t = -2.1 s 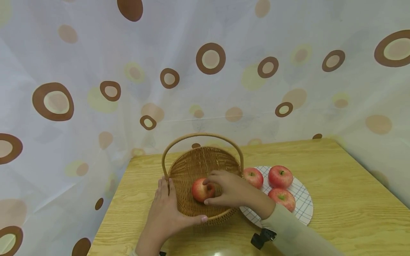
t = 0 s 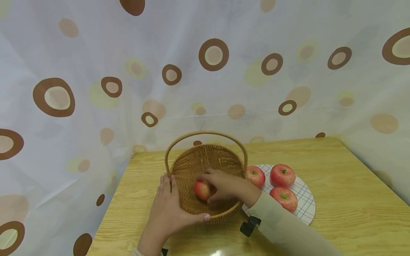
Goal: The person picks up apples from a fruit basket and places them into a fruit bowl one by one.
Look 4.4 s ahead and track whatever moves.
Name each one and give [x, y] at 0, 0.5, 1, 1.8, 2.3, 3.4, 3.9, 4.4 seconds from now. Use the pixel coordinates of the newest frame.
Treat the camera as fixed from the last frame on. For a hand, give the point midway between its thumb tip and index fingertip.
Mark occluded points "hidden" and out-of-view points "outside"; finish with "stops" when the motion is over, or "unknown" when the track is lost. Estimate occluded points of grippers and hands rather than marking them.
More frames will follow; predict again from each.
red-yellow apple: [204, 190] [205, 196] [205, 197] [205, 191] [215, 180] [252, 176] [261, 179] [262, 186]
right hand: [207, 188] [209, 195] [210, 198] [208, 189] [218, 180] [255, 177] [263, 179] [264, 185]

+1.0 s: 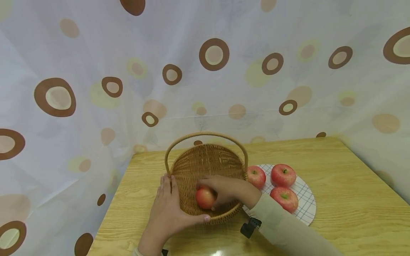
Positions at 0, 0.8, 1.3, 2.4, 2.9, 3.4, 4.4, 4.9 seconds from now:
red-yellow apple: [206, 197] [205, 190] [215, 180] [253, 176] [261, 179] [263, 185] [259, 197] [257, 199]
right hand: [211, 198] [209, 188] [219, 179] [255, 177] [264, 179] [265, 185] [258, 192] [255, 193]

